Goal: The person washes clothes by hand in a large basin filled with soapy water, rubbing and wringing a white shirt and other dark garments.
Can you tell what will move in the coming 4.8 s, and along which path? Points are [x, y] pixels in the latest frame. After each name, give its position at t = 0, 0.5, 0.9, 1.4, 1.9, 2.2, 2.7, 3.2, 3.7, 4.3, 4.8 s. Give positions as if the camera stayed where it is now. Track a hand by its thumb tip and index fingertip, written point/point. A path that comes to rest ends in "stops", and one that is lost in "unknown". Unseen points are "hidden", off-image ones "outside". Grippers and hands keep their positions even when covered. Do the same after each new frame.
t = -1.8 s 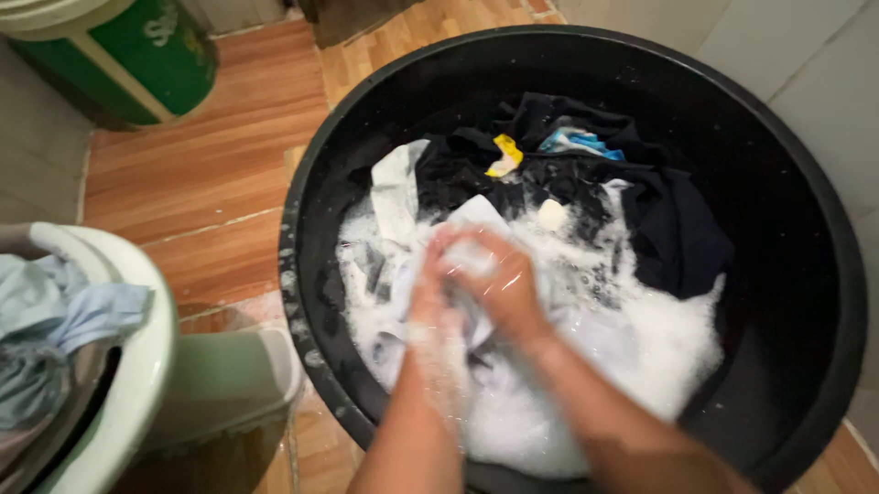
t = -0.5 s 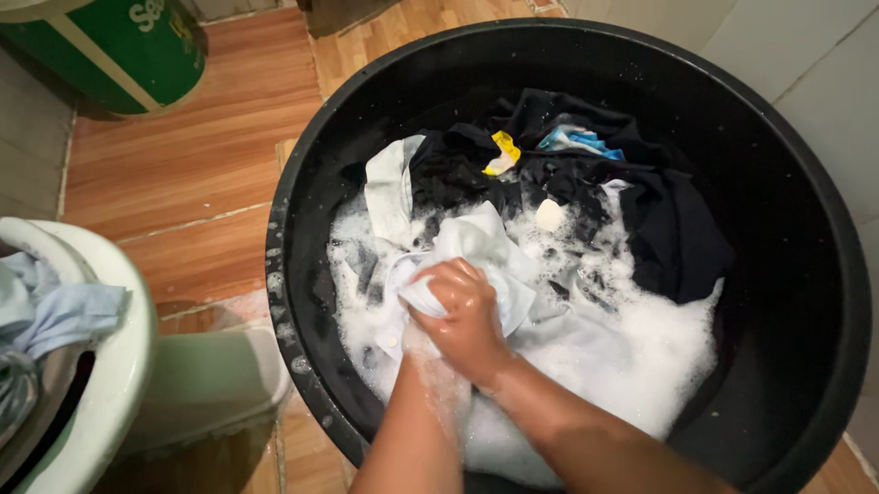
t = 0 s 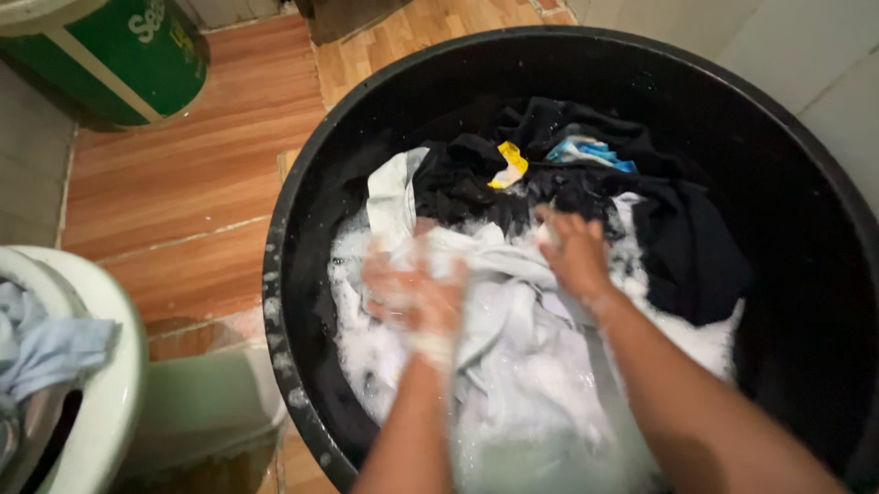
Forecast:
white shirt: [501, 309] [500, 306] [505, 321] [455, 319] [493, 316] [498, 320] [476, 320] [472, 312] [516, 335] [481, 313] [512, 321]
small cream soap bar: [544, 235] hidden hidden hidden hidden [576, 209] [589, 219] stops
left hand: [426, 251]/[399, 236] [512, 299]/[491, 274] [507, 273]/[490, 253] [506, 276]/[497, 258] [495, 275]/[484, 258] [493, 271]/[477, 248] [449, 254]/[448, 239] [483, 276]/[481, 262] [502, 312]/[493, 294] [482, 269]/[482, 263] [484, 266]/[458, 257]
right hand: [543, 244]/[544, 213] [572, 306]/[584, 303] [551, 260]/[555, 251] [527, 249]/[509, 238] [537, 234]/[533, 244] [570, 222]/[566, 190] [461, 279]/[456, 259] [463, 303]/[469, 298] [541, 342]/[508, 276] [427, 304]/[455, 289] [564, 265]/[579, 247]

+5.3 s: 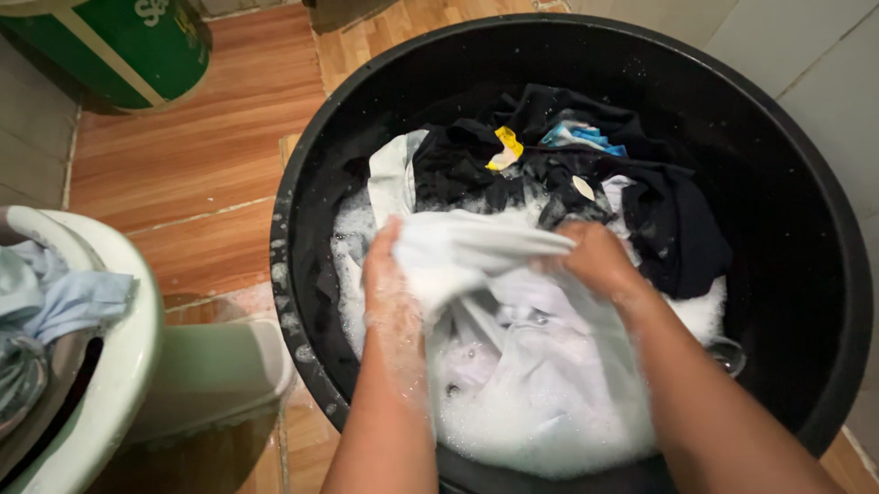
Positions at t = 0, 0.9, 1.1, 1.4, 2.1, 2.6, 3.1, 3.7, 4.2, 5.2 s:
white shirt: [501, 295] [530, 310] [511, 307] [482, 295] [513, 317] [497, 283] [512, 309] [479, 306] [516, 291] [562, 262]
left hand: [412, 212]/[425, 215] [497, 287]/[478, 245] [488, 257]/[484, 241] [448, 226]/[454, 212] [501, 264]/[492, 257] [468, 238]/[490, 235] [518, 248]/[513, 244] [441, 236]/[461, 231] [430, 212]/[440, 206] [527, 279]/[510, 272]
right hand: [527, 282]/[535, 246] [551, 254]/[564, 221] [514, 299]/[518, 241] [462, 254]/[473, 210] [524, 288]/[516, 232] [428, 277]/[437, 277] [506, 246]/[516, 238] [445, 293]/[450, 257] [565, 220]/[582, 222] [587, 203]/[578, 177]

